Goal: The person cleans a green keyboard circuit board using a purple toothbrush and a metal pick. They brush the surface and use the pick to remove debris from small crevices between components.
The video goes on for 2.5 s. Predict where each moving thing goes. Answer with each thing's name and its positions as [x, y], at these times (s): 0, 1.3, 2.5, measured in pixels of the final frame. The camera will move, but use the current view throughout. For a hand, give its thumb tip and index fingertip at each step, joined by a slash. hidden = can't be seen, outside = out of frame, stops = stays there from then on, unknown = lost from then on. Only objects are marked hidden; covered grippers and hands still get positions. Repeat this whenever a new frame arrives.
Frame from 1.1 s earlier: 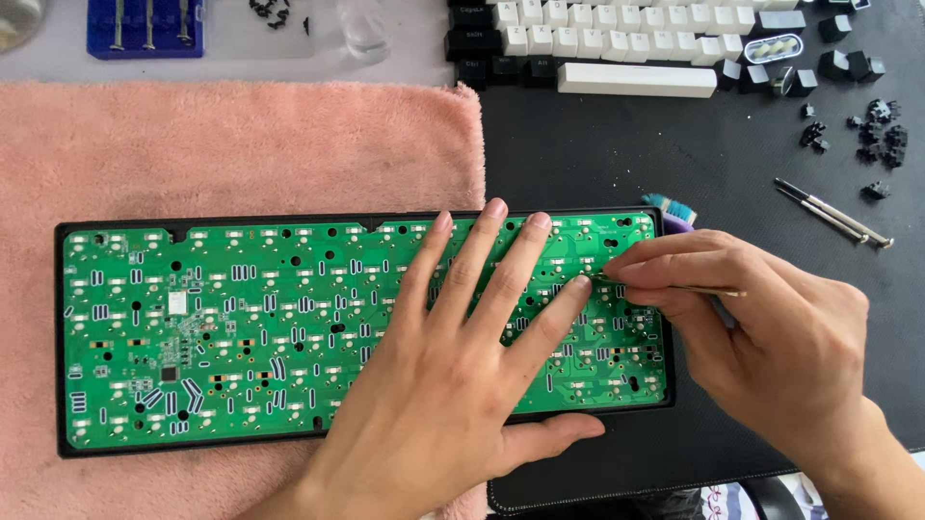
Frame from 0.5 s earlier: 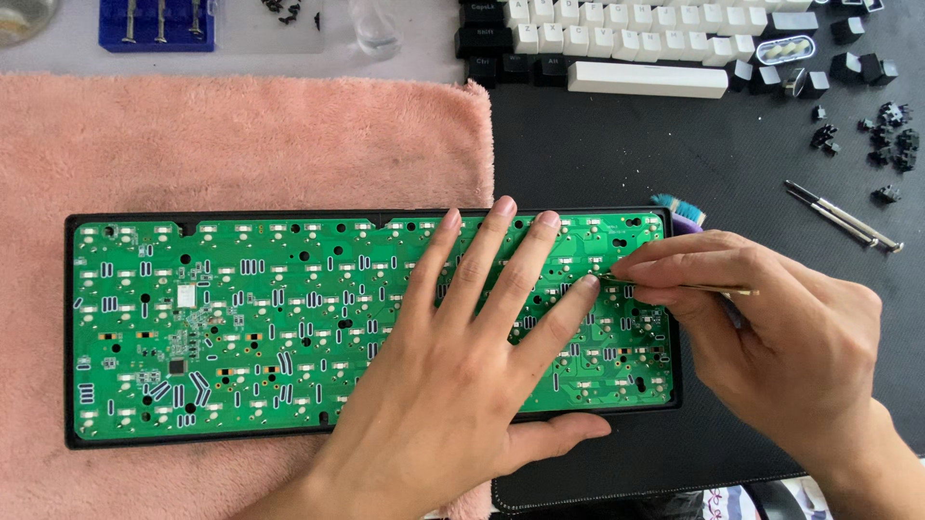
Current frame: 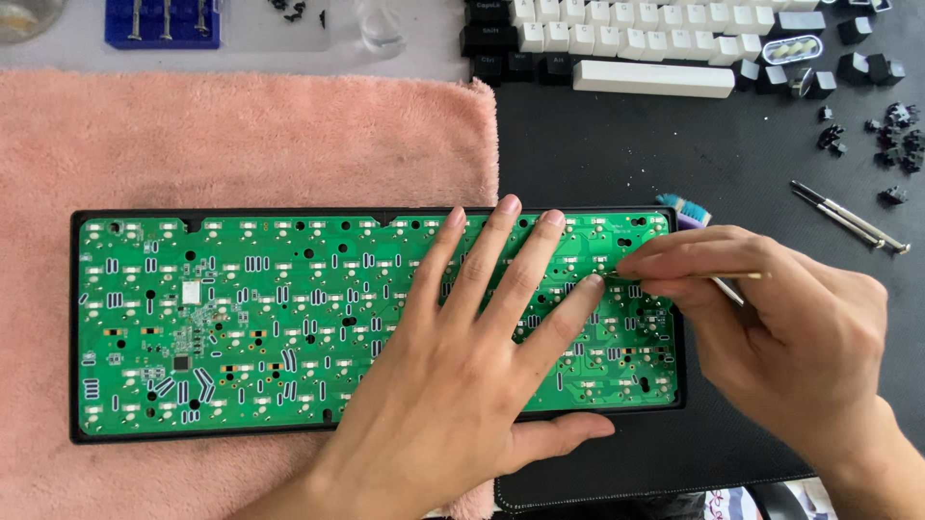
thin brass-colored metal pick: [691, 274] [638, 219] [730, 211]
small silver precision screwdriver: [727, 290] hidden [746, 291]
left hand: [618, 429]/[601, 277] [620, 431]/[605, 280] [630, 427]/[642, 280]
right hand: [662, 259]/[650, 273] [630, 219]/[626, 233] [727, 292]/[734, 274]

